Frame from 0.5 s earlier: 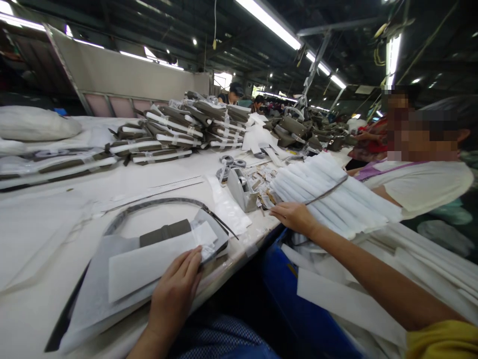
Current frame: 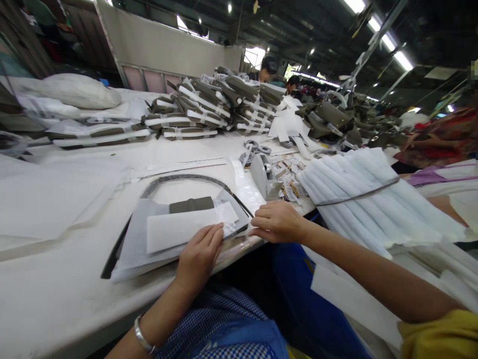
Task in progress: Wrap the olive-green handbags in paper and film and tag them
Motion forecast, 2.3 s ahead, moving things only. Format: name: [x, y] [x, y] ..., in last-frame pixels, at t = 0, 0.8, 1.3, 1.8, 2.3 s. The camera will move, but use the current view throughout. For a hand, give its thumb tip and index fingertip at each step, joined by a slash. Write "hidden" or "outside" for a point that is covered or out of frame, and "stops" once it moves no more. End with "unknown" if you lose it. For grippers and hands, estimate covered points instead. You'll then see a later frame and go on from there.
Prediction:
piece of clear tape: [245, 233] [228, 234] [228, 234] [225, 224] [226, 224]
right hand: [249, 234]/[260, 227] [232, 239]/[238, 229] [233, 236]/[237, 229] [230, 220]/[231, 219] [223, 219]/[223, 214]

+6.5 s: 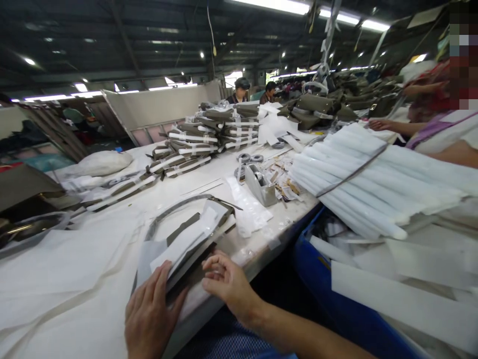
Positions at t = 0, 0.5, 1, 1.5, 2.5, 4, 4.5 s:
olive-green handbag wrapped in white paper: [183, 244] [178, 240] [176, 238] [173, 235] [198, 245] [197, 251] [200, 247]
narrow white paper strip: hidden [242, 211] [234, 223] [221, 291] hidden [166, 259] [181, 270]
left hand: [180, 281]/[167, 261] [165, 277]/[154, 259] [161, 278]/[148, 261] [157, 278]/[141, 263] [192, 280]/[200, 260] [197, 286]/[202, 265] [199, 283]/[199, 272]
right hand: [200, 283]/[205, 268] [243, 228]/[240, 223] [235, 244]/[230, 248] [204, 277]/[208, 244] [189, 230]/[183, 227] [165, 251]/[166, 245] [187, 271]/[183, 278]

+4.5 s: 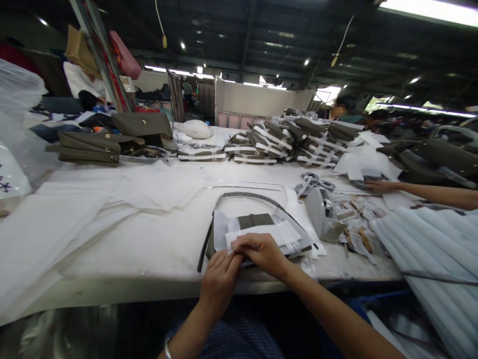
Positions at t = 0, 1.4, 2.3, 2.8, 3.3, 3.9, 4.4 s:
narrow white paper strip: [232, 242] [238, 255] [241, 254] [242, 265] [240, 258] [240, 253] [235, 240]
right hand: [238, 247]/[233, 251] [248, 261]/[241, 264] [247, 283]/[242, 274] [254, 292]/[249, 295] [252, 284]/[244, 285] [254, 289]/[248, 290] [251, 263]/[244, 262]

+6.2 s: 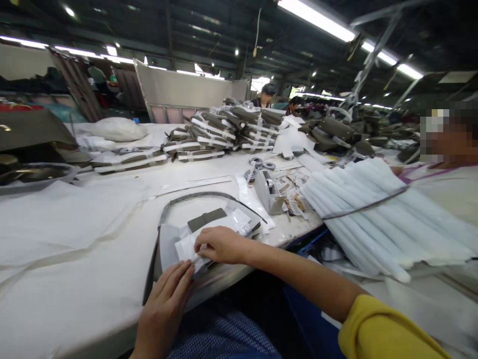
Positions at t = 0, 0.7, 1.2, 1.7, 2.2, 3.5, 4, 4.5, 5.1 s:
olive-green handbag wrapped in white paper: [208, 234] [207, 237] [207, 235] [207, 236] [210, 235] [201, 239] [198, 240] [193, 239] [199, 242]
piece of clear tape: hidden hidden [288, 197] [286, 212] [285, 231] [196, 267] [194, 267] [196, 263] [198, 259]

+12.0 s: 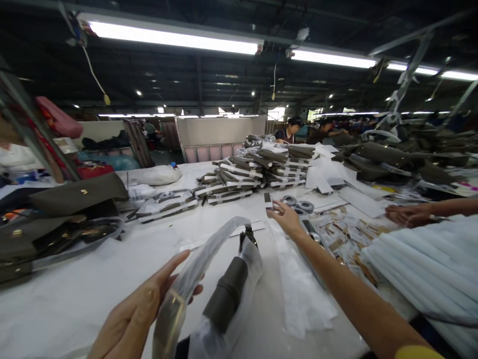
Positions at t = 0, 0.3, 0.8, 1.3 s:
olive-green handbag wrapped in white paper: [228, 294] [217, 346] outside outside
small olive tag with white band: [268, 201] [267, 255] [222, 305] [237, 298]
left hand: [150, 278]/[175, 256] [162, 279]/[188, 262] [222, 303]/[220, 282] [236, 301]/[236, 296]
right hand: [269, 212]/[273, 201] [267, 278]/[263, 259] [223, 314]/[224, 289] [245, 332]/[238, 290]

